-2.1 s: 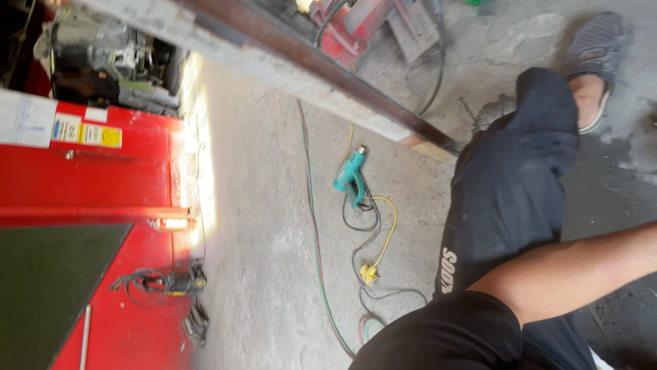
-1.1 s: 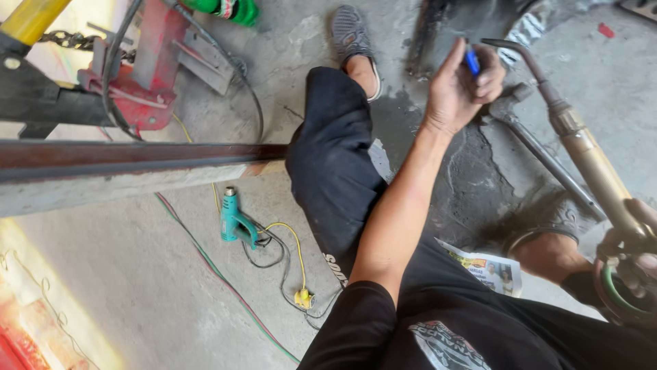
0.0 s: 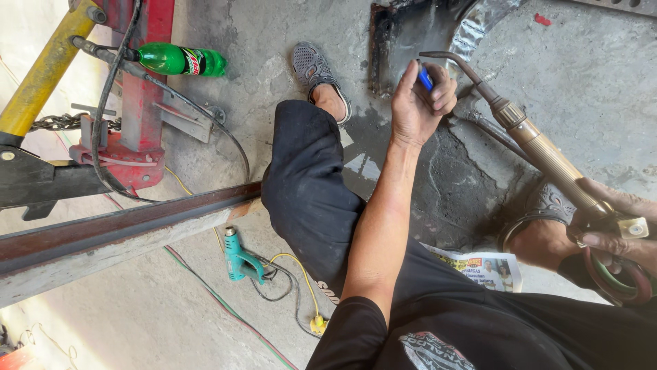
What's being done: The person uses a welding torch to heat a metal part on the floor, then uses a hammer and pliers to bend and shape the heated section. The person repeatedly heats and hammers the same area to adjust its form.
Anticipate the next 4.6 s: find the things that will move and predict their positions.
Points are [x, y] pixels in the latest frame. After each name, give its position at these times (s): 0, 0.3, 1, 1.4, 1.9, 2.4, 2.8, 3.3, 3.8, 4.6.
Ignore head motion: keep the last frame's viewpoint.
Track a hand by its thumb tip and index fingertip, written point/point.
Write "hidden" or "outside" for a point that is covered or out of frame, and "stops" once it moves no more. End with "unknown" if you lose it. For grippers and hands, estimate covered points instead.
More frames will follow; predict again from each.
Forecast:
brass welding torch: [544, 156] [540, 155] [591, 126] [582, 128] [590, 128] [597, 120] [592, 116] [525, 111] [549, 113] [560, 109]
blue lighter: [425, 78] [419, 76] [562, 143] [555, 139] [555, 129] [561, 125] [558, 126] [499, 120] [449, 140] [442, 130]
gray metal part with rectangular hole: [426, 36] [426, 36] [426, 36] [426, 36] [426, 36] [426, 36] [426, 36] [426, 36] [426, 36] [437, 58]
left hand: [411, 61]/[438, 80] [406, 59]/[429, 79] [584, 152]/[589, 143] [580, 151]/[579, 157] [581, 140]/[583, 138] [589, 134]/[590, 133] [585, 134]/[581, 138] [518, 118]/[524, 123] [454, 126]/[458, 133] [459, 120]/[464, 126]
right hand: [588, 237]/[589, 187] [587, 236]/[584, 189] [586, 212]/[611, 159] [580, 213]/[602, 153] [588, 194]/[591, 188] [592, 185]/[613, 136] [591, 186]/[609, 139] [519, 152]/[530, 123] [548, 157]/[566, 126] [547, 155]/[568, 122]

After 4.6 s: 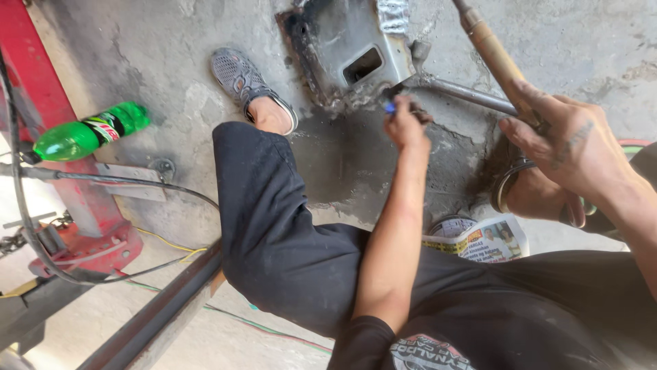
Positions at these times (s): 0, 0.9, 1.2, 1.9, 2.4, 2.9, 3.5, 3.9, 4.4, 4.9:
brass welding torch: [504, 68] [474, 72] stops
blue lighter: [390, 106] [443, 72] stops
gray metal part with rectangular hole: [349, 46] [347, 59] stops
left hand: [404, 90]/[413, 92] [457, 60]/[472, 72] stops
right hand: [504, 127]/[517, 79] [481, 120]/[485, 78] [480, 120]/[483, 78] [481, 119]/[483, 79] [482, 121]/[486, 79] [485, 121]/[492, 80] stops

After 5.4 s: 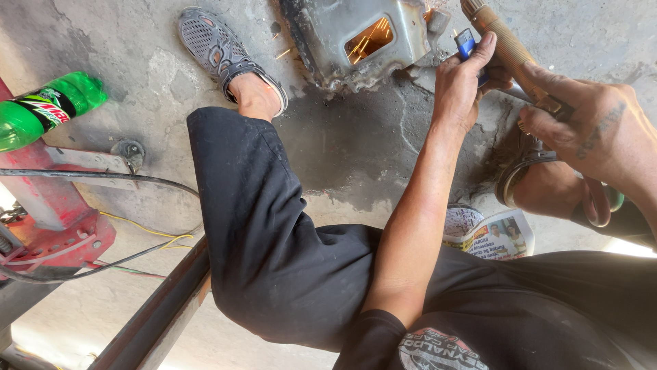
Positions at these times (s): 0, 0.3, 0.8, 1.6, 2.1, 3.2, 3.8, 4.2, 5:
left hand: [488, 37]/[502, 51] [487, 41]/[502, 54] [489, 41]/[504, 55] [483, 44]/[498, 57] [484, 45]/[490, 65] stops

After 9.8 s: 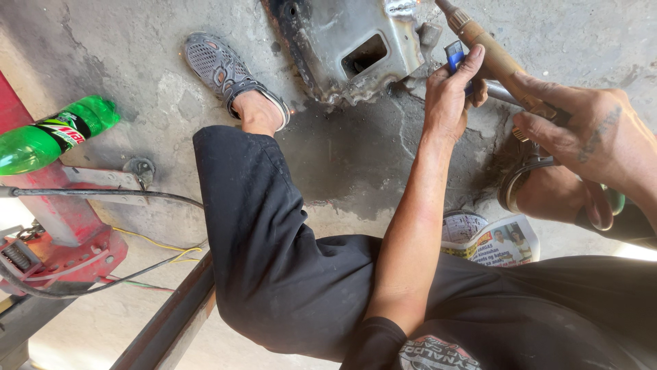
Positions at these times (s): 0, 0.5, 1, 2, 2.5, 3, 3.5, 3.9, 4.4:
brass welding torch: [497, 62] [511, 54] stops
blue lighter: [456, 59] [470, 57] stops
left hand: [477, 50]/[482, 69] [494, 53]/[498, 68] stops
right hand: [519, 124]/[523, 76] [521, 112]/[529, 60] stops

